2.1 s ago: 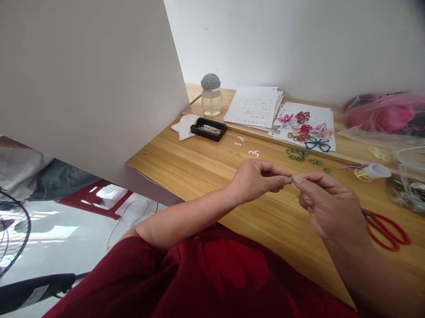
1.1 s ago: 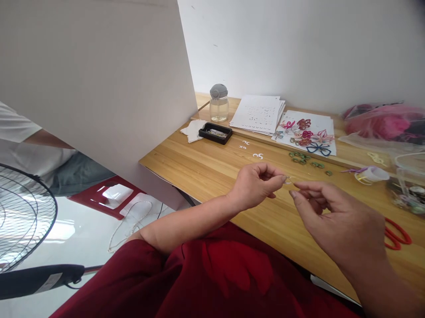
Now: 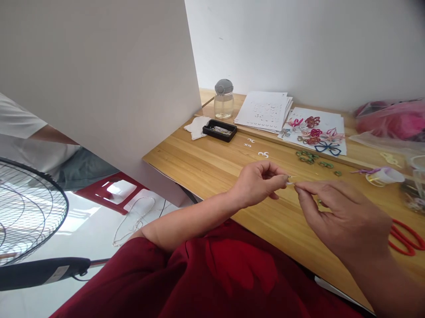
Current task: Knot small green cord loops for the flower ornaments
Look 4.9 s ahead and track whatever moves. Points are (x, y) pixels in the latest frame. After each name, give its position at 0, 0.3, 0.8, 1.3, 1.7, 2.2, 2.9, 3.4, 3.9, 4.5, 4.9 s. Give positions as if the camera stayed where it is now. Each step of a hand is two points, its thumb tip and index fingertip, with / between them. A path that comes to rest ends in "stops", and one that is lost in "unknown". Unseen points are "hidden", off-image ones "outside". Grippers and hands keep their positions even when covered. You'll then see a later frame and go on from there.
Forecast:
small green and white cord ornament with yellow thread: (289, 181) (289, 182) (295, 188) (289, 182) (296, 192) (292, 181) (290, 181) (295, 184) (289, 182) stops
left hand: (296, 179)/(284, 179) (290, 181)/(283, 180) (310, 193)/(290, 186) (290, 180)/(283, 179) (307, 198)/(291, 189) (307, 176)/(284, 178) (300, 179)/(284, 179) (309, 182)/(288, 184) (300, 177)/(283, 179) (299, 176)/(286, 178) (288, 181)/(284, 182)
right hand: (302, 190)/(292, 185) (303, 192)/(291, 189) (293, 182)/(295, 184) (303, 188)/(291, 186) (297, 178)/(298, 179) (291, 184)/(293, 183) (302, 186)/(296, 185) (294, 182)/(296, 182) (294, 187)/(288, 184) (296, 186)/(289, 183) (296, 186)/(285, 181)

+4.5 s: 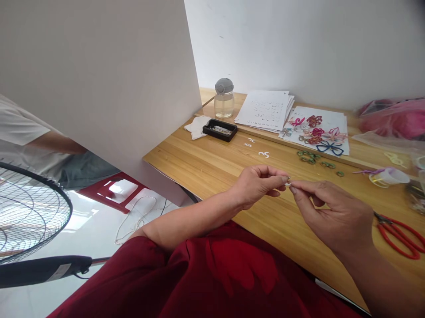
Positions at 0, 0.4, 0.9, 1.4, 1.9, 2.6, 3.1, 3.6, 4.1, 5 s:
left hand: (299, 177)/(286, 179) (288, 182)/(284, 182) (298, 183)/(287, 181) (300, 178)/(284, 181) (301, 176)/(285, 180) (305, 177)/(288, 181) (309, 179)/(291, 183) (310, 175)/(289, 179) (306, 183)/(293, 184) (308, 180)/(289, 181)
right hand: (296, 187)/(289, 184) (296, 187)/(285, 182) (290, 179)/(295, 180) (294, 181)/(295, 172) (295, 181)/(295, 178) (294, 181)/(296, 180) (300, 182)/(298, 185) (297, 187)/(299, 184) (309, 188)/(301, 188) (297, 189)/(298, 190)

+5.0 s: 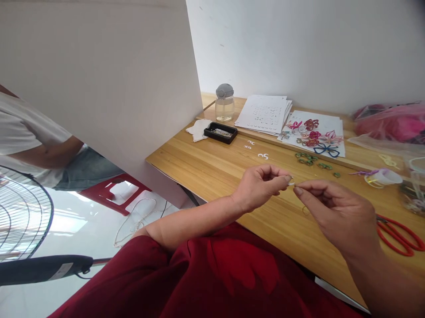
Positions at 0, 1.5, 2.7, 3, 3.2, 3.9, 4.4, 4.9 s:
small green and white cord ornament with yellow thread: (292, 183) (301, 211) (293, 193) (298, 196) (300, 198) (288, 186) (284, 182) (288, 185)
left hand: (304, 178)/(287, 179) (316, 223)/(296, 211) (311, 195)/(287, 188) (311, 196)/(293, 192) (316, 205)/(296, 199) (300, 183)/(285, 182) (296, 177)/(279, 179) (301, 185)/(284, 182)
right hand: (294, 187)/(295, 188) (321, 203)/(315, 201) (306, 206)/(301, 199) (307, 207)/(299, 205) (320, 195)/(311, 195) (289, 187)/(289, 191) (295, 188)/(292, 187) (299, 194)/(293, 192)

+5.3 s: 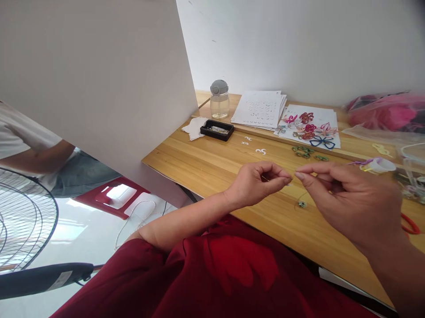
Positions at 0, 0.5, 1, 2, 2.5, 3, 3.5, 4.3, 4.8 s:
small green and white cord ornament with yellow thread: (292, 180) (291, 180) (294, 185) (284, 185) (285, 188) (288, 189) (285, 187) (284, 174) (280, 165)
left hand: (305, 187)/(288, 182) (301, 181)/(288, 178) (304, 189)/(290, 182) (291, 183)/(281, 182) (291, 189)/(284, 187) (300, 201)/(287, 185) (294, 186)/(296, 176) (292, 170)/(280, 171) (288, 161)/(276, 164)
right hand: (304, 171)/(300, 171) (292, 172)/(293, 176) (287, 179)/(292, 182) (290, 194)/(284, 191) (283, 185)/(283, 189) (283, 180)/(284, 182) (281, 179)/(282, 182) (278, 168)/(281, 174) (280, 164)/(281, 166)

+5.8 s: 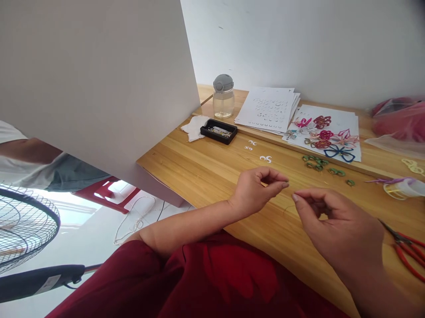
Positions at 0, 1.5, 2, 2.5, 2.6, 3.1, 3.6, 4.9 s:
small green and white cord ornament with yellow thread: (288, 185) (293, 197) (291, 197) (288, 193) (289, 195) (283, 186) (279, 182) (295, 191)
left hand: (299, 184)/(286, 182) (306, 214)/(288, 194) (303, 209)/(293, 193) (302, 201)/(285, 191) (301, 201)/(285, 192) (296, 192)/(280, 183) (297, 184)/(281, 178) (310, 195)/(289, 191)
right hand: (298, 194)/(295, 194) (294, 180)/(297, 183) (288, 185)/(292, 187) (295, 197)/(289, 176) (289, 201)/(283, 173) (291, 192)/(298, 167) (278, 183)/(280, 176) (298, 192)/(297, 193)

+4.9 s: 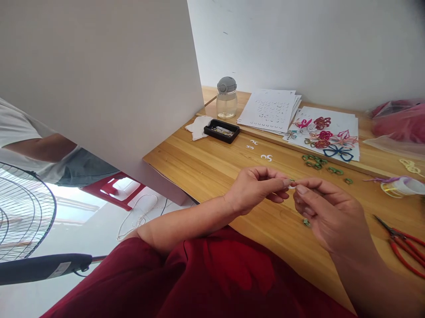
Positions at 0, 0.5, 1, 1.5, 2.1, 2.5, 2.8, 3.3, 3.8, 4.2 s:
small green and white cord ornament with yellow thread: (292, 184) (297, 207) (299, 215) (299, 209) (291, 210) (286, 198) (290, 201) (298, 230) (301, 243) (293, 231)
left hand: (305, 186)/(287, 184) (317, 218)/(291, 208) (315, 233)/(291, 211) (307, 221)/(305, 194) (305, 218)/(290, 202) (303, 203)/(283, 192) (308, 208)/(288, 196) (316, 251)/(302, 221) (319, 275)/(311, 230) (304, 256)/(294, 220)
right hand: (294, 184)/(294, 186) (295, 194)/(296, 194) (296, 203)/(301, 202) (294, 198)/(295, 197) (288, 202)/(290, 204) (296, 204)/(297, 203) (305, 209)/(305, 206) (300, 215)/(300, 210) unknown

